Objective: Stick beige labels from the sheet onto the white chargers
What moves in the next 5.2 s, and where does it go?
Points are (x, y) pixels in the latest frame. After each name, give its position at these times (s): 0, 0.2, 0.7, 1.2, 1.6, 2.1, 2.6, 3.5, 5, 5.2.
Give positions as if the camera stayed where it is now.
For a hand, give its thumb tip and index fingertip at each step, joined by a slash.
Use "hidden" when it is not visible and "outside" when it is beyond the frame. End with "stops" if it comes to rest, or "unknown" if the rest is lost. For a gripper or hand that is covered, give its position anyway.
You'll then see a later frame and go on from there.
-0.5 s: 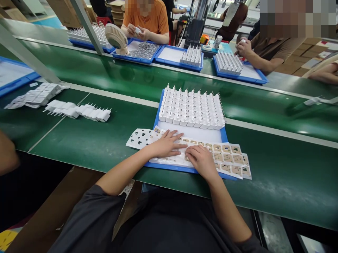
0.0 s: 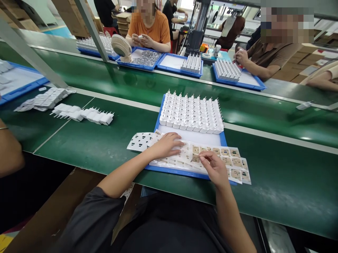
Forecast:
white charger: (163, 121) (163, 121) (163, 121) (164, 120) (163, 122) (170, 153) (179, 167) (183, 164) (180, 166) (180, 165)
beige label: (196, 159) (191, 161) (190, 164) (189, 163) (188, 163) (188, 169) (183, 180) (188, 178) (184, 166) (183, 165)
left hand: (180, 150)/(183, 144) (169, 129)/(169, 120) (163, 123)/(165, 110) (164, 124)/(164, 115) (166, 124)/(165, 115) (172, 155)/(165, 150) (180, 179)/(177, 161) (181, 171)/(181, 156) (181, 171)/(183, 158) (181, 171)/(183, 158)
right hand: (202, 157)/(199, 157) (197, 158)/(195, 160) (195, 161)/(193, 163) (194, 162)/(192, 163) (194, 162)/(192, 163) (192, 166)/(191, 168) (189, 175)/(189, 177) (194, 171)/(194, 173) (190, 162)/(190, 162) (188, 162)/(190, 161)

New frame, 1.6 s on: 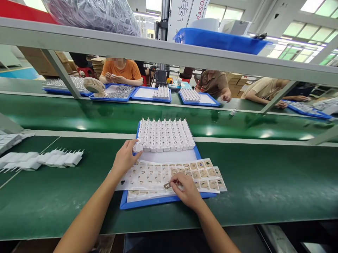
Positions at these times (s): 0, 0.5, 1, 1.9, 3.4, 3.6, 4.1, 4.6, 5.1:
white charger: (138, 148) (146, 180) (155, 193) (159, 188) (155, 191) (155, 191) (155, 190) (155, 190) (153, 186)
beige label: (167, 186) (167, 192) (159, 207) (165, 202) (159, 190) (159, 190) (158, 189) (157, 189) (154, 186)
left hand: (141, 149)/(139, 141) (147, 182)/(142, 178) (158, 206)/(155, 187) (159, 197)/(158, 180) (158, 197)/(157, 181) (158, 196)/(158, 182) (158, 196)/(157, 182) (157, 195)/(156, 181) (155, 192)/(151, 180)
right hand: (173, 182)/(171, 184) (170, 188)/(169, 190) (165, 199)/(165, 201) (169, 193)/(169, 194) (164, 184)/(164, 184) (163, 185)/(164, 183) (161, 184)/(163, 183) (161, 182)/(161, 184) (158, 181)/(154, 177)

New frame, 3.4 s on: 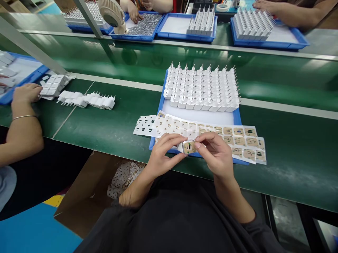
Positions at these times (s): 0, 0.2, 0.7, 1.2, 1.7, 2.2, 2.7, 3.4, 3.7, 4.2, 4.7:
white charger: (185, 147) (185, 147) (184, 146) (184, 146) (183, 142) (184, 142) (187, 143) (184, 143) (183, 142) (181, 144) (177, 140)
beige label: (189, 147) (189, 147) (188, 146) (187, 146) (183, 142) (185, 143) (188, 147) (185, 145) (184, 142) (183, 144) (180, 149)
left hand: (187, 153)/(188, 139) (187, 152)/(189, 139) (186, 151)/(188, 139) (185, 150)/(187, 139) (183, 147)/(182, 136) (185, 146)/(180, 138) (185, 147)/(185, 143) (185, 147)/(180, 142) (185, 149)/(178, 139) (182, 147)/(181, 139) (177, 146)/(178, 146)
right hand: (196, 143)/(196, 143) (194, 143)/(196, 142) (192, 142)/(195, 142) (192, 141)/(193, 142) (189, 139)/(185, 134) (188, 143)/(186, 133) (189, 142)/(187, 140) (188, 143)/(183, 136) (181, 150)/(184, 132) (188, 140)/(184, 142) (183, 145)/(182, 142)

